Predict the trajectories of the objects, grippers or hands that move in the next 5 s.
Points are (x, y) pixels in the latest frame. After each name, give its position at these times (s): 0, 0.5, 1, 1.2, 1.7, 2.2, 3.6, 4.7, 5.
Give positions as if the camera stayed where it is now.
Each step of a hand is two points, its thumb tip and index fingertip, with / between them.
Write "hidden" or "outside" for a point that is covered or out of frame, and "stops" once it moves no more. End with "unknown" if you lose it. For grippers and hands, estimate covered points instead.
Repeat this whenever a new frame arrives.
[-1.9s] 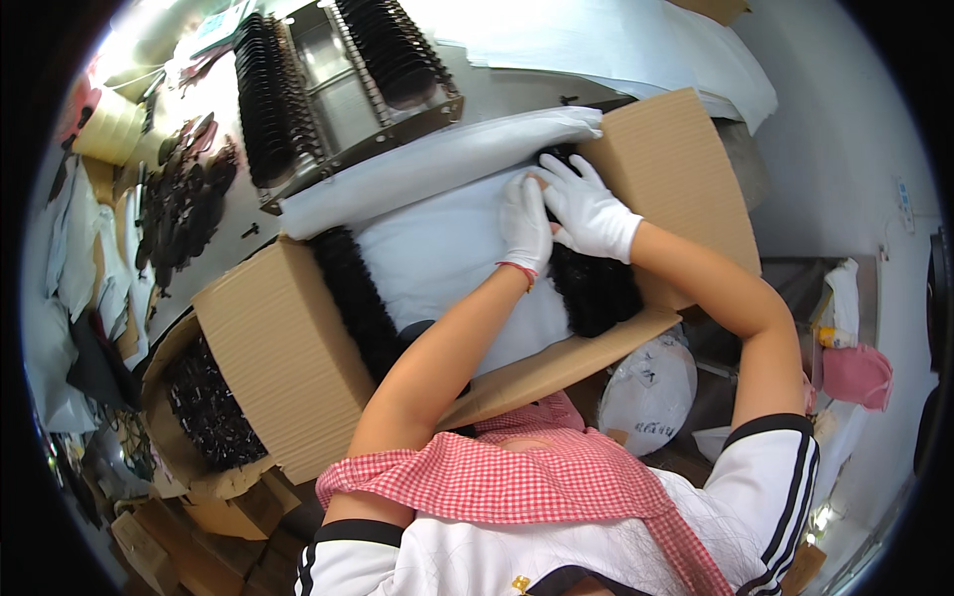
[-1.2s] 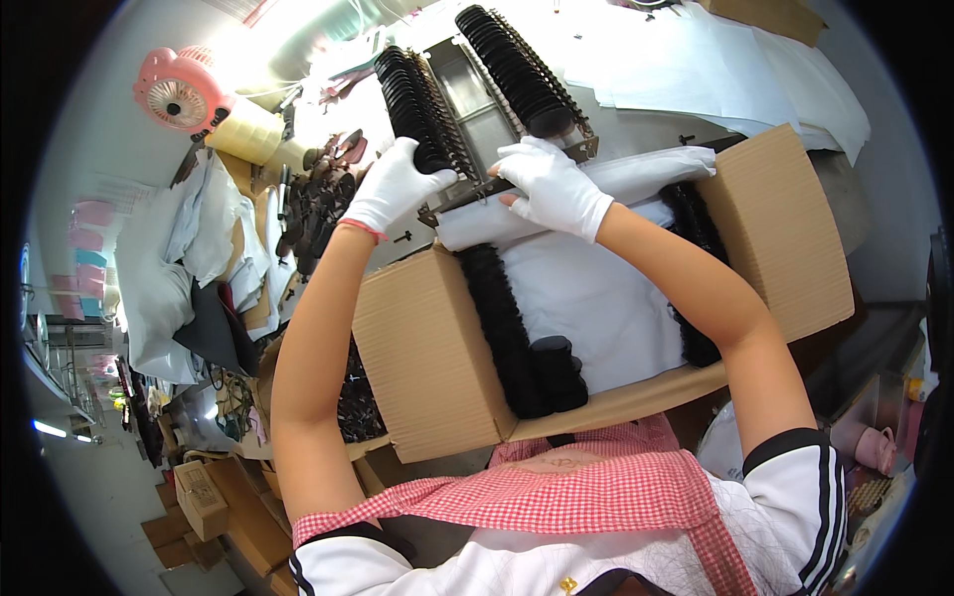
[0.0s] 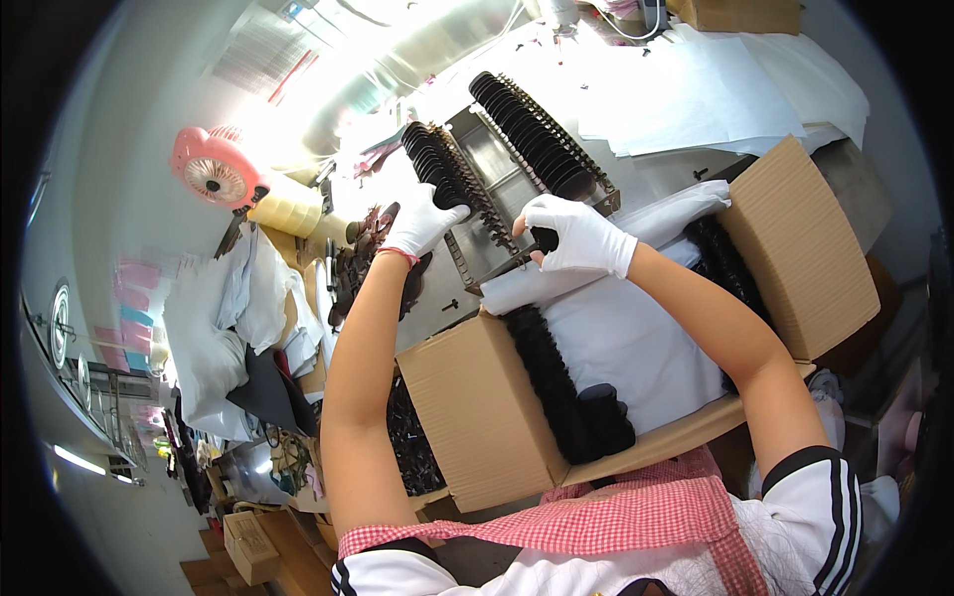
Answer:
stack of dark lenses: (544, 238) (546, 226) (518, 235) (527, 223) (531, 218) (523, 227) (551, 235) (606, 370) (592, 384)
left hand: (465, 214)/(440, 198) (461, 218)/(449, 203) (467, 234)/(466, 224) (440, 184)/(418, 161) (447, 173)/(433, 163) (452, 199)/(451, 193) (455, 139)/(450, 131) (614, 384)/(606, 366) (623, 366)/(602, 367)
right hand: (534, 258)/(517, 234) (530, 247)/(514, 213) (508, 256)/(494, 214) (523, 240)/(510, 211) (523, 236)/(504, 201) (515, 244)/(497, 205) (552, 249)/(525, 224) (637, 367)/(633, 315) (632, 362)/(618, 318)

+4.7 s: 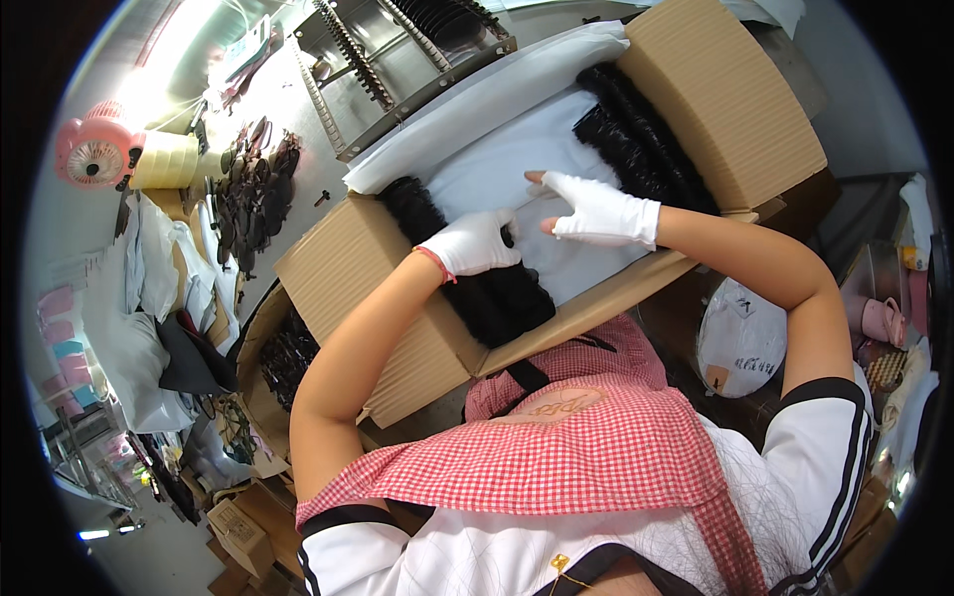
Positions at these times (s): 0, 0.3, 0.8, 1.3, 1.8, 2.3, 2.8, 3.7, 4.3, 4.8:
stack of dark lenses: (507, 235) (495, 256) stops
stack of dark lenses: hidden hidden hidden hidden hidden (454, 48) (468, 57) (420, 39) (430, 19) (423, 28)
left hand: (520, 251)/(508, 234) (527, 232)/(506, 237) (480, 167)/(476, 149) (481, 33)/(433, 30) (406, 44)/(389, 39) (412, 30)/(385, 16) (445, 7)/(429, 8) outside (393, 11)/(376, 7) outside
right hand: (542, 227)/(528, 172) (536, 224)/(512, 177) (491, 127)/(470, 104) (428, 140)/(403, 107) (428, 115)/(417, 74) (439, 81)/(417, 42) (455, 89)/(423, 55) (408, 67)/(401, 38) (399, 50)/(414, 11) (407, 61)/(409, 17)

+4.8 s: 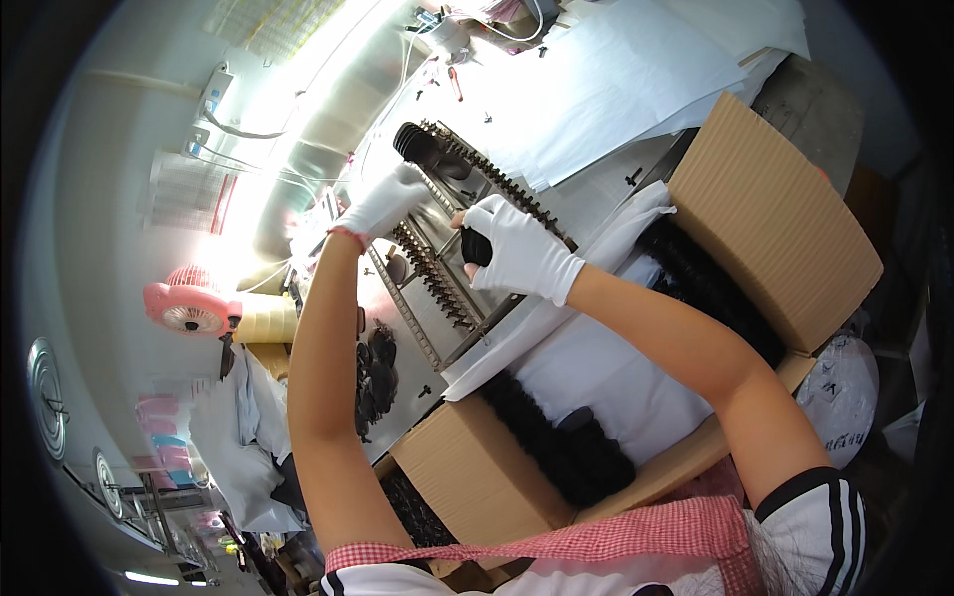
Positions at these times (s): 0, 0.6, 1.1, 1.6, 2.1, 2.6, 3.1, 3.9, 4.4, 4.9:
metal lens rack: (455, 238) (455, 238) (455, 238) (455, 238) (454, 248) (390, 226) (332, 329) (359, 495) (392, 522) (427, 477)
stack of dark lenses: (475, 247) (474, 258) (474, 268) (560, 382) (579, 415) (568, 418) stops
left hand: (426, 191)/(416, 187) (423, 128)/(420, 128) (455, 249)/(461, 260) (579, 394)/(567, 365) (596, 393)/(584, 390) (513, 346)/(476, 328) (309, 376)/(208, 377) (357, 525)/(315, 504) (384, 536)/(351, 510) (407, 511)/(359, 470)
right hand: (471, 271)/(460, 222) (480, 272)/(463, 241) (469, 296)/(460, 223) (602, 362)/(560, 312) (502, 297)/(484, 267) (414, 232)/(410, 215) (366, 294)/(414, 243) (357, 412)/(362, 409) (496, 126)/(488, 139) unknown

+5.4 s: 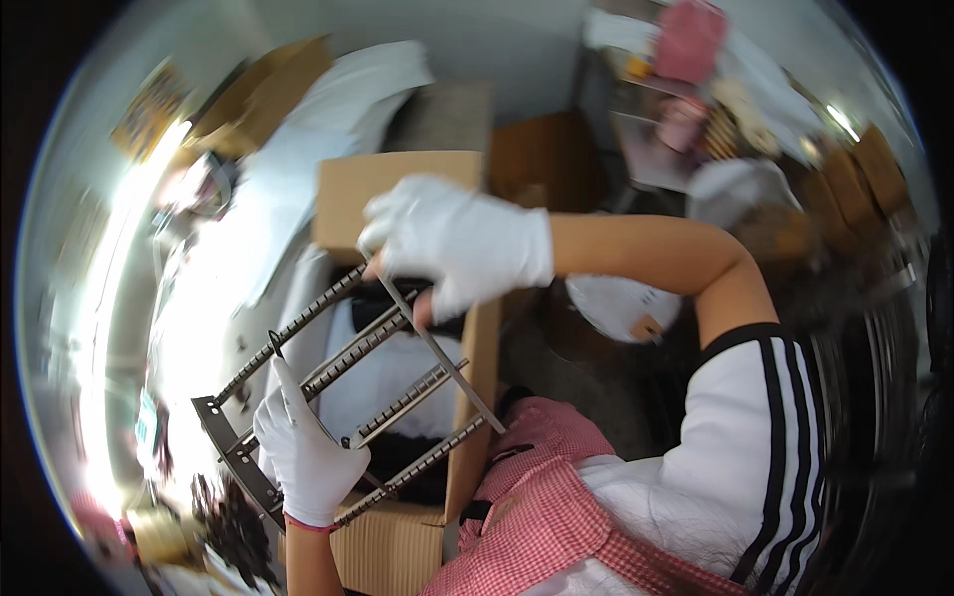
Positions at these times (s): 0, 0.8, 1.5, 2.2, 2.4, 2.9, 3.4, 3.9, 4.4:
metal lens rack: (355, 390) (878, 420) (928, 344) hidden hidden hidden hidden hidden hidden
metal lens rack: hidden hidden hidden hidden hidden (649, 470) (253, 376) (177, 335) (186, 370)
left hand: (347, 436)/(280, 360) (547, 470)/(575, 448) (478, 386)/(479, 351) (275, 335)/(244, 336) (269, 351)/(246, 359) (236, 374)/(234, 371) (173, 455)/(164, 439) (48, 348)/(58, 325) (92, 394)/(102, 399)
right hand: (423, 302)/(377, 264) (874, 442)/(895, 419) (903, 355)/(910, 344) (889, 353)/(894, 336) (883, 393)/(882, 389) (767, 418)/(770, 399) (340, 199)/(258, 210) (194, 321)/(188, 320) (107, 264)/(106, 305)

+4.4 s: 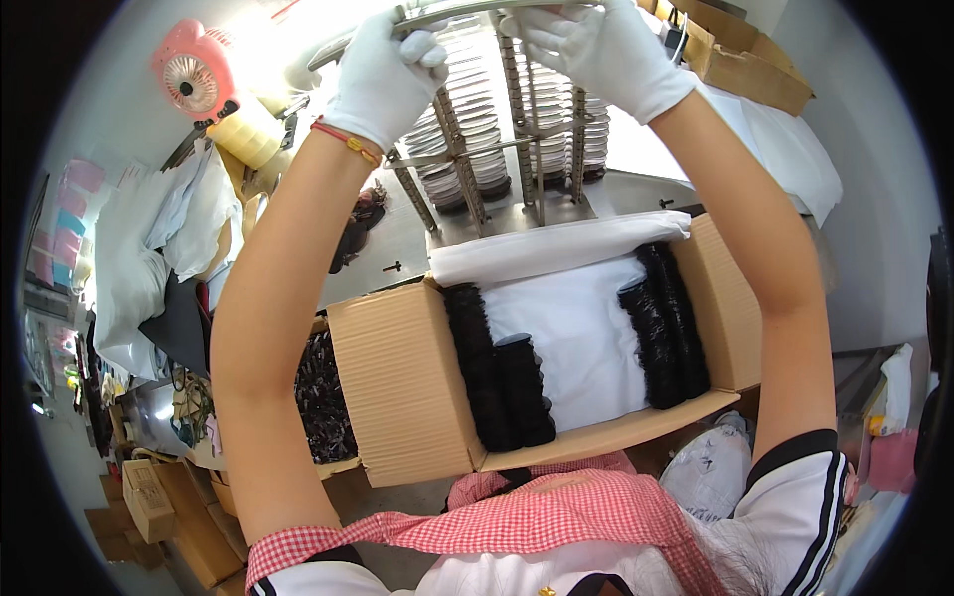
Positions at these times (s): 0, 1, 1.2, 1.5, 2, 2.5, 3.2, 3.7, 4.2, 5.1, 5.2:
metal lens rack: (499, 119) (504, 125) (485, 131) (472, 138) stops
single dark lens: (411, 157) (381, 174) stops
left hand: (398, 4)/(406, 22) (370, 169)/(372, 157) (436, 206)/(443, 189) (513, 226)/(508, 188) (500, 227)/(505, 197) (506, 214)/(504, 188) (540, 208)/(534, 191) (539, 206)/(542, 190) (548, 201)/(546, 201) (527, 177)/(531, 167) (507, 164)/(519, 158)
right hand: outside (577, 187)/(572, 184) (554, 206)/(564, 208) (596, 181)/(600, 153) (564, 171)/(550, 134) (574, 160)/(555, 134) (554, 131)/(537, 101) (544, 115)/(533, 97) (560, 104)/(567, 81) (545, 121)/(525, 93) (535, 180)/(515, 151)

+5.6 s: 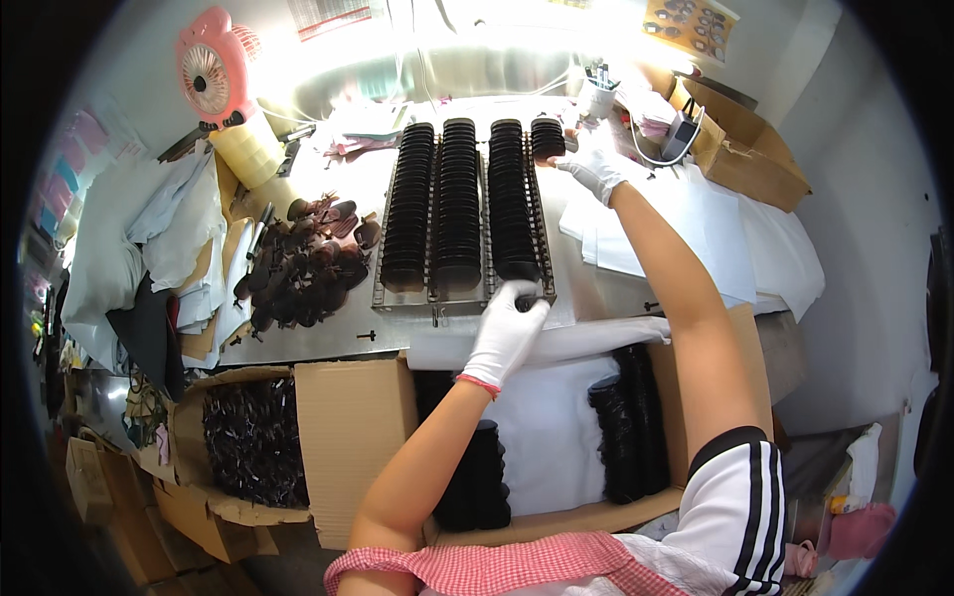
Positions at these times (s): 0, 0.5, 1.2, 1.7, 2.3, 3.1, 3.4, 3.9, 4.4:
stack of dark lenses: (525, 302) (529, 305) (477, 265) (383, 236) (469, 342) (499, 367) (532, 344) (591, 369) (612, 372)
single dark lens: hidden hidden (417, 234) (319, 237) hidden hidden hidden hidden hidden
left hand: (542, 300)/(535, 289) (542, 312)/(536, 295) (445, 246)/(430, 233) (346, 259)/(306, 241) (455, 329)/(462, 299) (504, 358)/(493, 324) (529, 331)/(516, 295) (571, 354)/(582, 347) (611, 358)/(605, 353)
right hand: (550, 158)/(562, 127) (537, 172)/(531, 156) (473, 274)/(457, 256) (388, 247)/(373, 225) (550, 146)/(558, 119) (544, 140)/(539, 137) (566, 286)/(544, 262) (604, 381)/(599, 356) (626, 340)/(620, 327)

